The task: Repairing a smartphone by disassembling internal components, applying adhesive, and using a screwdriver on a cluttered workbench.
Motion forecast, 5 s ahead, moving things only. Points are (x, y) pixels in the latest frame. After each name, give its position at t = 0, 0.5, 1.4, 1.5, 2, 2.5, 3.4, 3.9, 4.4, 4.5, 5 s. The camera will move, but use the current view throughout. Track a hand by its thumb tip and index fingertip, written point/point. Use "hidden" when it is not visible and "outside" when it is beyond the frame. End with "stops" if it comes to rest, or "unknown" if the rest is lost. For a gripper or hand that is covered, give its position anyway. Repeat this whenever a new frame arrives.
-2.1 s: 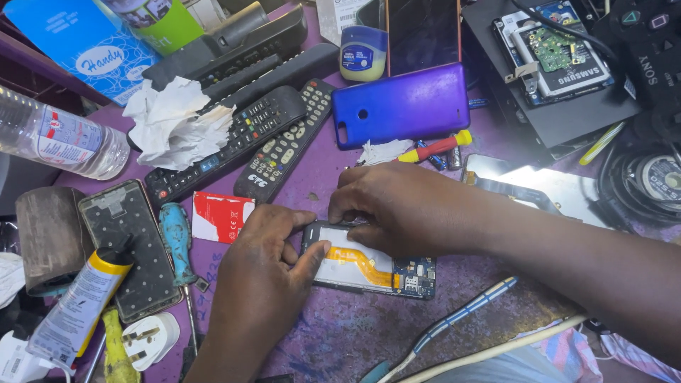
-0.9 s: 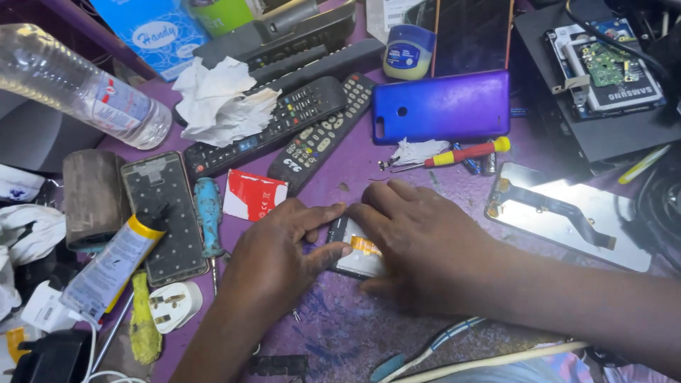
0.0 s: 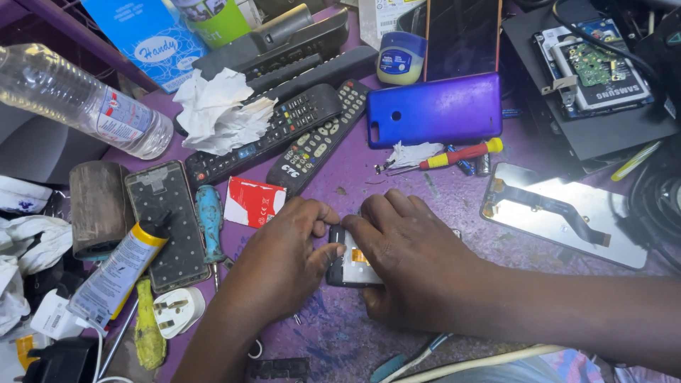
opened smartphone with orange flex cable: (360, 262) (353, 271) (326, 129) (321, 128) (340, 119) (366, 130) (399, 165) (393, 147) (359, 134) (353, 135) (287, 148)
left hand: (336, 251)/(336, 225) (339, 258)/(326, 244) (305, 210)/(282, 206) (313, 212)/(284, 207) (325, 233)/(305, 214) (318, 234)/(302, 231) (321, 241)/(313, 232) (336, 241)/(321, 234) (343, 238)/(322, 232) (345, 234)/(331, 216) (330, 224)/(325, 183)
right hand: (374, 288)/(346, 232) (387, 296)/(317, 226) (372, 218)/(378, 170) (361, 229)/(352, 188) (362, 208)/(361, 225) (364, 216)/(358, 225) (363, 237)/(350, 215) (373, 228)/(375, 217) (358, 226)/(366, 230) (363, 224)/(371, 222) (435, 91)/(434, 96)

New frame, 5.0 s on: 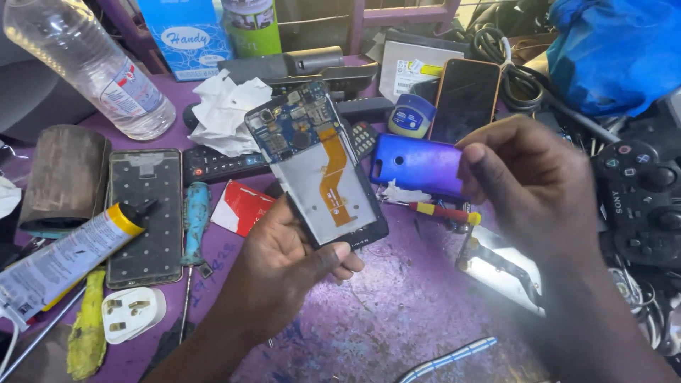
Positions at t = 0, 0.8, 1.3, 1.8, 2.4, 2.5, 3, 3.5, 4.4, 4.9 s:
opened smartphone with orange flex cable: (317, 168) (345, 169) (368, 171) (382, 176) stops
red and yellow screwdriver: (442, 212) (450, 221) (475, 211) (461, 223) (461, 218) (460, 217) (456, 218) stops
left hand: (345, 247)/(341, 208) (349, 258)/(343, 210) (346, 259)/(334, 224) (354, 264)/(342, 229) (359, 270)/(347, 221) (361, 271)/(352, 224) (359, 273)/(347, 220) (359, 274)/(348, 225) stops
right hand: (469, 155)/(463, 158) (450, 194)/(426, 204) (461, 239)/(431, 232) (415, 239)/(403, 230) (414, 237)/(407, 236) (414, 237)/(405, 235) (408, 238)/(400, 235) stops

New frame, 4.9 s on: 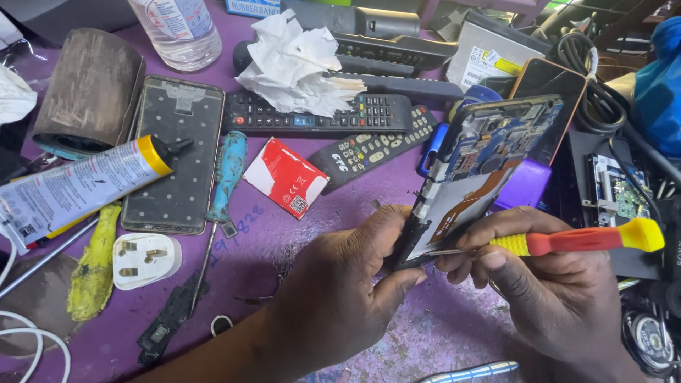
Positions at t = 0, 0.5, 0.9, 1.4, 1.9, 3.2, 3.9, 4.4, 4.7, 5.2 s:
opened smartphone with orange flex cable: (475, 179) (475, 180) (474, 180) (474, 179) (471, 180) (426, 155) (435, 157) (428, 184) (426, 185) (427, 198)
red and yellow screwdriver: (552, 243) (554, 243) (554, 245) (556, 244) (551, 246) (498, 254) (520, 253) (516, 255) (517, 254) (522, 245)
left hand: (416, 277)/(419, 222) (419, 278)/(420, 223) (417, 279)/(418, 230) (418, 279)/(420, 225) (418, 279)/(419, 233) (401, 245)/(419, 200) (398, 218)/(416, 229) (394, 208)/(413, 230) (392, 209)/(419, 218) (392, 208)/(363, 251)
right hand: (485, 254)/(466, 246) (487, 257)/(466, 246) (487, 256)/(466, 245) (489, 257)/(469, 247) (484, 260)/(466, 251) (451, 244)/(445, 251) (454, 240)/(455, 262) (450, 242)/(455, 274) (451, 243)/(453, 275) (466, 223)/(461, 246)

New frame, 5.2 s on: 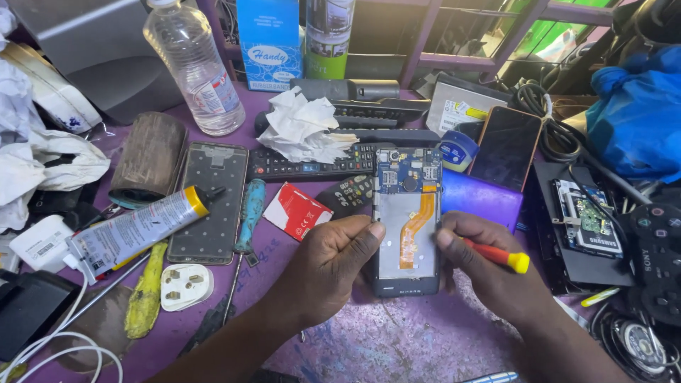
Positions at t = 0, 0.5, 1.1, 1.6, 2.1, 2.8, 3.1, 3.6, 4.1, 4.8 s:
opened smartphone with orange flex cable: (408, 219) (387, 210) (331, 187) (326, 187) (320, 232) (335, 290) (338, 296) (336, 296) (350, 296) (353, 300)
red and yellow screwdriver: (487, 252) (469, 255) (448, 294) stops
blue-purple phone back cover: (479, 199) (479, 199) (479, 199) (467, 204) (487, 223) (405, 266) (405, 289) stops
black plastic motherboard cover: hidden hidden hidden hidden hidden (475, 211) (467, 213) (480, 209) (464, 241) (437, 250)
left hand: (380, 227)/(360, 264) (359, 213)/(384, 221) (295, 172)/(349, 159) (290, 179)/(348, 160) (281, 209)/(347, 182) (292, 273)/(366, 274) (295, 278)/(371, 284) (293, 281)/(368, 287) (312, 284)/(363, 269) (320, 290)/(362, 266)
right hand: (440, 237)/(441, 257) (425, 255)/(421, 257) (469, 246)/(432, 213) (485, 243)/(473, 177) (512, 279)/(490, 206) (440, 299)/(408, 279) (486, 226)/(440, 190) (500, 236)/(467, 190) (468, 284)/(459, 233) (440, 262)/(418, 227)

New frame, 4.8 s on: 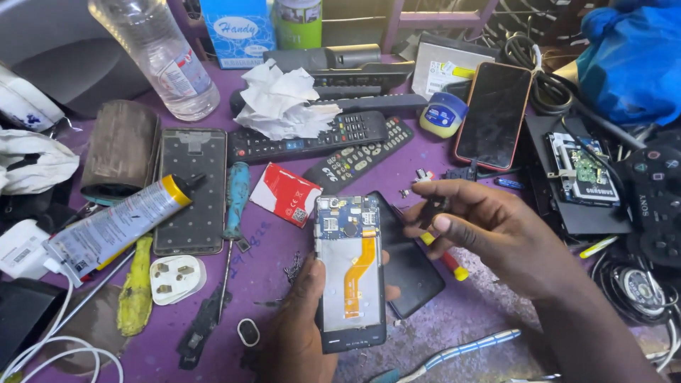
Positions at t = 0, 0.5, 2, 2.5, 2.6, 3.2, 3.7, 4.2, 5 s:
opened smartphone with orange flex cable: (350, 271) (356, 278) (377, 295) (378, 297) (378, 296) (377, 297) (377, 299) (374, 314) (380, 327)
black plastic motherboard cover: (431, 211) (438, 200) (374, 231) (373, 234) (373, 233) (377, 234) (379, 237) (373, 255) (376, 271)
left hand: (314, 264)/(356, 236) (348, 277)/(362, 242) (373, 295)/(382, 248) (372, 293)/(383, 244) (373, 294)/(383, 244) (369, 289)/(384, 248) (372, 289)/(384, 250) (359, 276)/(382, 262) (370, 281)/(392, 272)
right hand: (435, 223)/(411, 191) (435, 216)/(420, 225) (404, 231)/(382, 214) (397, 235)/(380, 216) (399, 236)/(380, 216) (407, 234)/(388, 213) (401, 237)/(389, 220) (394, 250)/(385, 240) (399, 262)/(386, 255)

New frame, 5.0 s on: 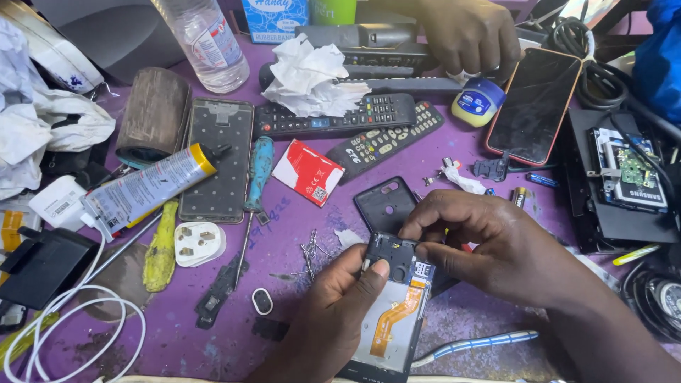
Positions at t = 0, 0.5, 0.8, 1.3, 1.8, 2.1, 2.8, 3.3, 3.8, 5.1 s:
left hand: (384, 266)/(408, 260) (392, 272)/(413, 249) (392, 279)/(410, 248) (395, 281)/(409, 259) (391, 278)/(409, 252) (384, 274)/(405, 243) (380, 276)/(403, 230) (380, 281)/(403, 241) (378, 277)/(396, 246) (382, 274)/(400, 258)
right hand: (416, 249)/(404, 242) (403, 255)/(387, 242) (404, 255)/(387, 243) (403, 271)/(368, 233) (397, 272)/(363, 237) (395, 270)/(363, 230) (404, 263)/(365, 238) (400, 253)/(371, 243) (390, 251)/(369, 241) (390, 253)/(360, 239)

